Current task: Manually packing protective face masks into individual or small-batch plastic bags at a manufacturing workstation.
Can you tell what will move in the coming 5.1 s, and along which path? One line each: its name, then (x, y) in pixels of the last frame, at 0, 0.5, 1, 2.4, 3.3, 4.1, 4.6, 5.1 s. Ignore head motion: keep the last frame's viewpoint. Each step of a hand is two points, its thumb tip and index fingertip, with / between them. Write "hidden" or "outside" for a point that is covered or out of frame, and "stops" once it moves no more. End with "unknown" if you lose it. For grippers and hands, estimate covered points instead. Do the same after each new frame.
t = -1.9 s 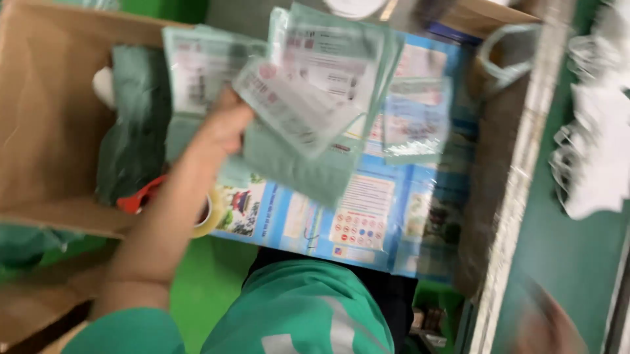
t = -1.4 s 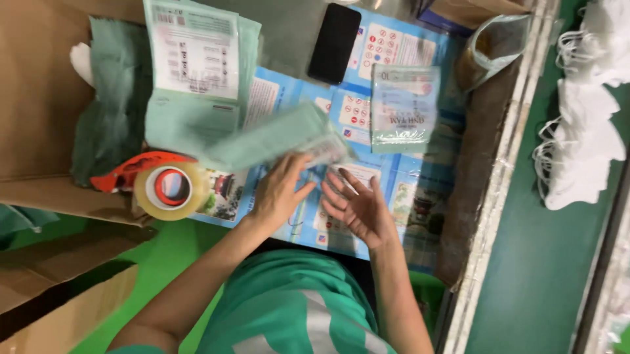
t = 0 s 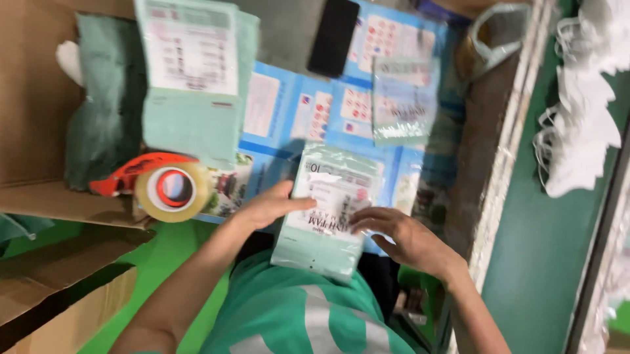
small stack of green plastic bags: (328, 209) (338, 216) (398, 161) (423, 167) stops
red tape dispenser with clear tape: (164, 187) (164, 187) (164, 187) outside (384, 91) hidden hidden hidden
bunch of white face masks: hidden hidden hidden hidden (613, 296) outside (596, 341) outside
left hand: (303, 190)/(318, 192) (331, 216)/(335, 200) (372, 175)/(358, 130) (239, 218)/(210, 196) (455, 276)/(483, 266) outside (594, 350)/(599, 325) outside/(587, 348)
right hand: (372, 235)/(355, 225) (393, 157)/(399, 153) (469, 72)/(478, 47) outside (575, 343)/(607, 295) outside outside outside

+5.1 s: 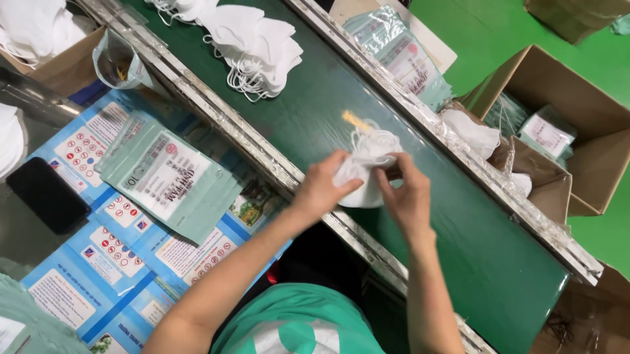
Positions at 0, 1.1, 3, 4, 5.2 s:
bunch of white face masks: (366, 167) (239, 177) (215, 149) (294, 218) hidden
green printed plastic mask bag: hidden hidden (220, 156) (295, 209) hidden
bunch of white face masks: (253, 49) (253, 49) (253, 49) (253, 49) (354, 144)
left hand: (357, 176)/(348, 155) (194, 200)/(191, 194) (246, 216)/(245, 202) (278, 252)/(282, 243) (345, 174)/(336, 104)
right hand: (379, 173)/(388, 160) (268, 186)/(269, 171) (254, 189)/(251, 181) (337, 204)/(336, 200) (360, 171)/(380, 131)

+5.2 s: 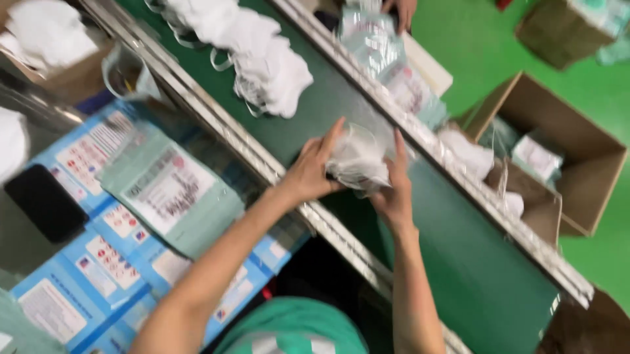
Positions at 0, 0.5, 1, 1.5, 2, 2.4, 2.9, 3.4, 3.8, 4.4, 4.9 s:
bunch of white face masks: (356, 159) (346, 174) (252, 198) (207, 208) (212, 215) (210, 226) (208, 230) (212, 239) (212, 214) (274, 255) (327, 257)
green printed plastic mask bag: hidden hidden (157, 204) (151, 198) (173, 204) (177, 209) (144, 216) (168, 186) (145, 196) (269, 246) (330, 247)
left hand: (346, 186)/(339, 119) (348, 186)/(326, 126) (201, 220)/(205, 210) (188, 205)/(204, 191) (213, 233)/(209, 215) (206, 244)/(206, 217) (183, 230)/(184, 222) (172, 230)/(145, 219) (201, 213)/(190, 202) (260, 253)/(256, 235) (291, 227)/(291, 223)
right hand: (360, 184)/(381, 147) (359, 189)/(372, 147) (273, 184)/(270, 175) (220, 192)/(223, 185) (231, 196)/(228, 192) (228, 207)/(224, 204) (225, 214)/(227, 209) (229, 205)/(229, 189) (251, 215)/(249, 210) (286, 249)/(288, 234) (373, 221)/(371, 222)

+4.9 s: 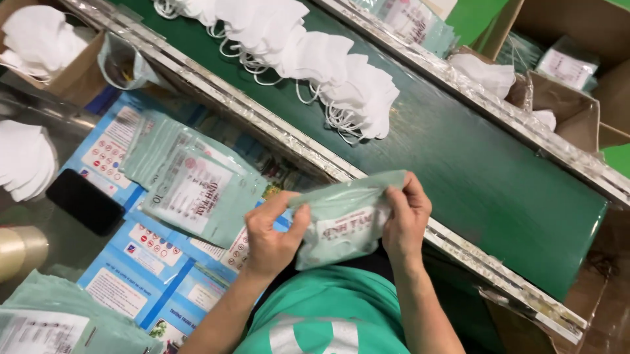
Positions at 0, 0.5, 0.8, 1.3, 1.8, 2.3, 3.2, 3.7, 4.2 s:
bunch of white face masks: (343, 228) (522, 206) (590, 206) (590, 206) (590, 206) hidden hidden hidden hidden
green printed plastic mask bag: (345, 218) (516, 204) (572, 220) (572, 220) (572, 220) (572, 220) hidden hidden hidden
bunch of white face masks: (364, 98) (364, 98) (367, 95) (409, 155) (412, 158) (404, 174) (241, 228) (247, 222) (235, 233)
green printed plastic mask bag: hidden hidden hidden hidden hidden hidden (174, 215) (193, 203) (168, 228)
left hand: (302, 204)/(302, 200) (358, 198)/(358, 166) (354, 180)/(357, 153) (390, 147)/(393, 124) (406, 179)/(383, 108) (383, 170)/(379, 120) (222, 232)/(218, 215) (226, 237)/(226, 225) (211, 240)/(202, 228)
right hand: (384, 187)/(383, 188) (480, 228)/(514, 197) (373, 120)/(347, 85) (427, 183)/(476, 114) (402, 173)/(426, 133) (390, 182)/(433, 126) (250, 210)/(242, 207) (253, 211)/(245, 209) (233, 223)/(232, 219)

